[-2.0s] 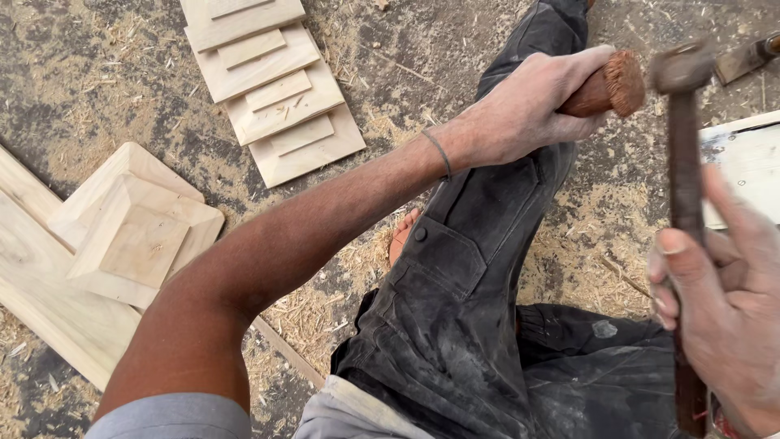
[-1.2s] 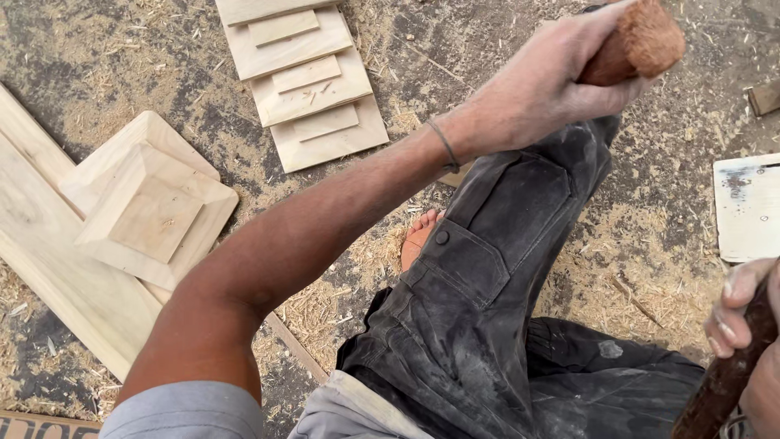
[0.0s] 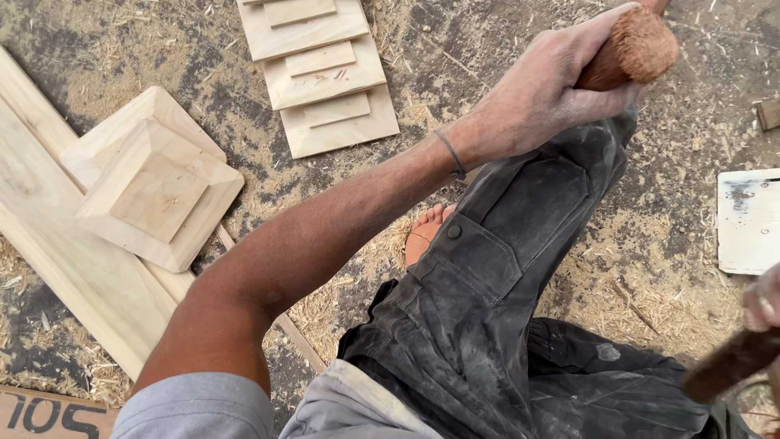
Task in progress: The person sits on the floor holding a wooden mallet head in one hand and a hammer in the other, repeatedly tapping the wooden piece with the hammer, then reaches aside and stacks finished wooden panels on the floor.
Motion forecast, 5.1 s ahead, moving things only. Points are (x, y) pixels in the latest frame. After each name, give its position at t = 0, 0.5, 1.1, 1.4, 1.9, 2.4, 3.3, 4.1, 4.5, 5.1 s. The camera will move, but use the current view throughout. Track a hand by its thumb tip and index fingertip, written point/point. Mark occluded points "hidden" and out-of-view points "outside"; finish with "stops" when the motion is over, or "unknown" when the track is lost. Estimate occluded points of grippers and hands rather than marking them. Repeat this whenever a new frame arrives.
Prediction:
wooden-handled chisel: (612, 63) (595, 67) (517, 52) (535, 47) (508, 78) (464, 186) (516, 124) (485, 159) (484, 148) (777, 92)
ball-peen hammer: (750, 351) (712, 198) outside (753, 198) (707, 206) (636, 265) (632, 243) (615, 259) (614, 261) (698, 321)
square raised wooden panel: (476, 167) (476, 167) (476, 167) (476, 167) (476, 167) (535, 186) (608, 210) (604, 217) (601, 220) hidden
left hand: (640, 101)/(652, 19) (636, 111)/(653, 41) (554, 72)/(545, 57) (581, 65)/(577, 39) (555, 77)/(548, 63) (504, 180)/(501, 175) (530, 141)/(515, 143) (506, 171)/(508, 174) (500, 155)/(497, 156) outside
right hand: (738, 261)/(713, 290) (729, 240)/(714, 269) (747, 234)/(738, 262) (724, 249)/(773, 183) (689, 244)/(716, 182) (624, 224)/(618, 214) (636, 202)/(628, 213) (649, 213)/(632, 205) (641, 216)/(623, 220) (726, 276)/(691, 273)

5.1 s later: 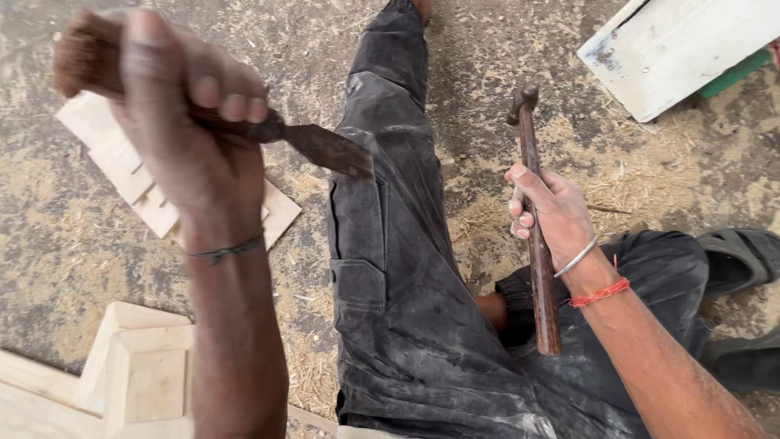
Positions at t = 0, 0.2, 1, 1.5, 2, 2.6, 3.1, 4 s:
wooden-handled chisel: (225, 116) (214, 113) (360, 95) (373, 91) (367, 95) (355, 101) (319, 105) (251, 147)
ball-peen hammer: (536, 219) (552, 222) (522, 206) (514, 185) (458, 164) (492, 142) (424, 152) (411, 123)
left hand: (146, 28)/(189, 81) (201, 65)/(218, 81) (398, 108)/(373, 53) (410, 108)/(379, 46) (402, 108)/(376, 59) (394, 115)/(362, 54) (358, 115)/(332, 67) (279, 121)/(273, 119)
right hand: (519, 172)/(509, 182) (535, 177)/(519, 183) (515, 172)/(494, 181) (507, 179)/(492, 164) (452, 194)/(453, 140) (477, 167)/(458, 119) (419, 190)/(412, 133) (404, 153)/(400, 112)

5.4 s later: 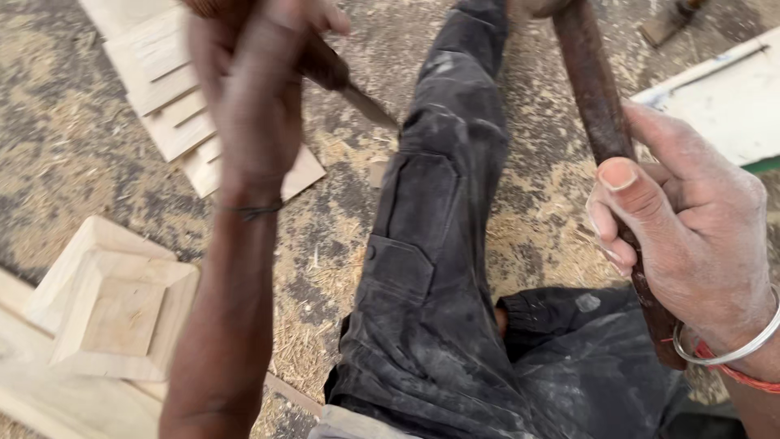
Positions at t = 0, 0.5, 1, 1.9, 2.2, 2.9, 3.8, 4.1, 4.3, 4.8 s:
wooden-handled chisel: (314, 61) (553, 106) (530, 108) (508, 106) (500, 117) (504, 112) (559, 118) (581, 112) (588, 111) (589, 114)
ball-peen hammer: (615, 159) (777, 232) (745, 229) (665, 171) (639, 151) outside outside outside outside outside
left hand: (284, 14)/(299, 7) (576, 46)/(558, 57) (561, 96)/(549, 99) (547, 97)/(533, 110) (543, 101)/(528, 102) (557, 105)/(544, 115) (611, 120)/(589, 122) (638, 115)/(601, 124) (642, 119)/(607, 127) (638, 125)/(609, 127)
right hand: (604, 164)/(598, 98) outside/(755, 176) (751, 246)/(733, 182) (661, 229)/(681, 146) (632, 199)/(629, 107) (676, 179)/(673, 80) outside outside outside outside

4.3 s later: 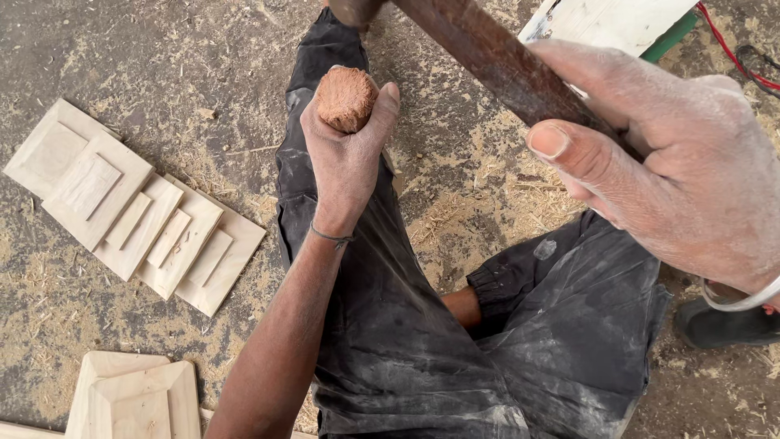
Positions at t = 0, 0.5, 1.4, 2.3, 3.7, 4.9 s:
wooden-handled chisel: (350, 105) (365, 102) (422, 89) (462, 79) (374, 74) (146, 273)
ball-peen hammer: (536, 91) (539, 106) (616, 133) (631, 144) (593, 230) (466, 241)
left hand: (395, 91)/(381, 107) (409, 93)/(393, 103) (459, 89)/(447, 79) (491, 90)/(478, 64) (399, 28)/(378, 60) (174, 255)/(182, 262)
right hand: (546, 157)/(534, 59) (488, 158)/(462, 47) (614, 166)/(583, 89) (621, 158)/(586, 86) (573, 189)/(552, 172) (469, 257)/(470, 252)

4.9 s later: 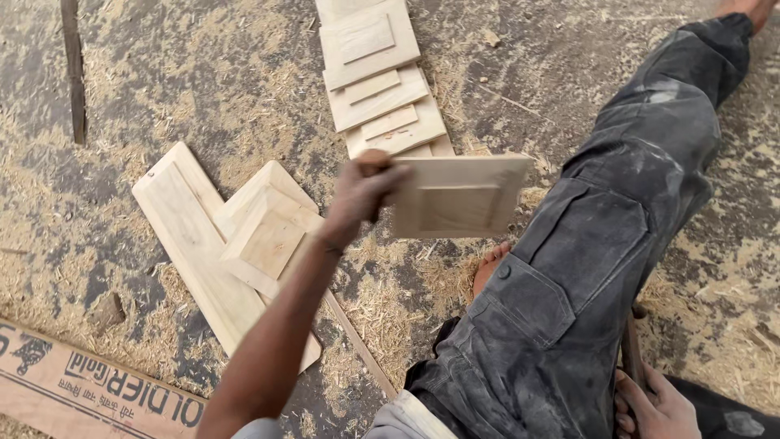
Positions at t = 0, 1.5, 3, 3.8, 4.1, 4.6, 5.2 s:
wooden-handled chisel: (372, 167) (354, 99) (486, 186) (504, 111) (696, 218) (654, 202) (635, 189)
ball-peen hammer: (633, 360) (630, 415) outside outside outside outside outside
square raised wooden panel: (458, 196) (291, 264) stops
raised wooden panel with reddish marks: (394, 127) (409, 110) hidden hidden hidden hidden hidden
left hand: (403, 171)/(400, 179) (364, 120)/(358, 100) (496, 190)/(487, 200) (547, 50)/(540, 45) (750, 164)/(736, 164) (703, 191)/(698, 176) (676, 188)/(660, 146)
right hand: (626, 378)/(623, 370) (612, 380)/(608, 384) (605, 400)/(599, 410) (613, 399)/(605, 403) (703, 434)/(694, 416) outside outside

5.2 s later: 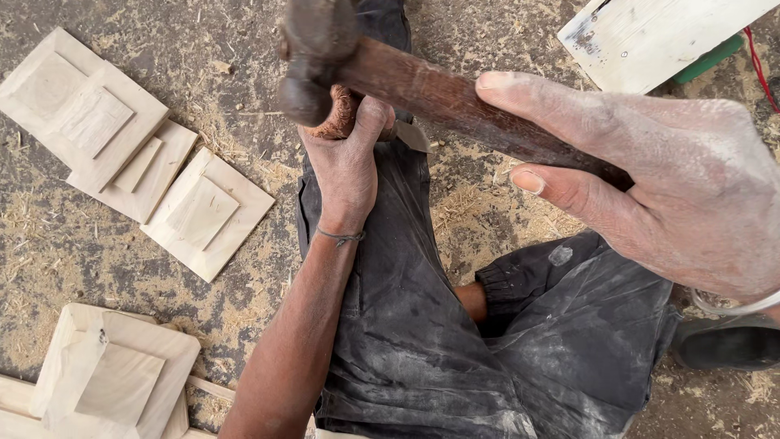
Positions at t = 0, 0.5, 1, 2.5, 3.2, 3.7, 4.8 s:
wooden-handled chisel: (353, 119) (346, 117) (364, 102) (428, 73) (463, 70) (486, 61) (525, 71)
ball-peen hammer: (500, 122) (451, 105) (520, 72) outside (759, 117) (768, 141) (717, 156)
left hand: (375, 102)/(347, 75) (392, 107)/(366, 74) (411, 94)/(403, 82) (476, 74)/(472, 62) (509, 74)/(501, 60) (530, 70)/(522, 58) (552, 95)/(540, 63)
right hand: (540, 198)/(509, 102) (502, 169)/(444, 81) (506, 159)/(462, 37) (673, 154)/outside (716, 184)/(747, 55) (721, 179)/(779, 59) (689, 186)/(711, 111)

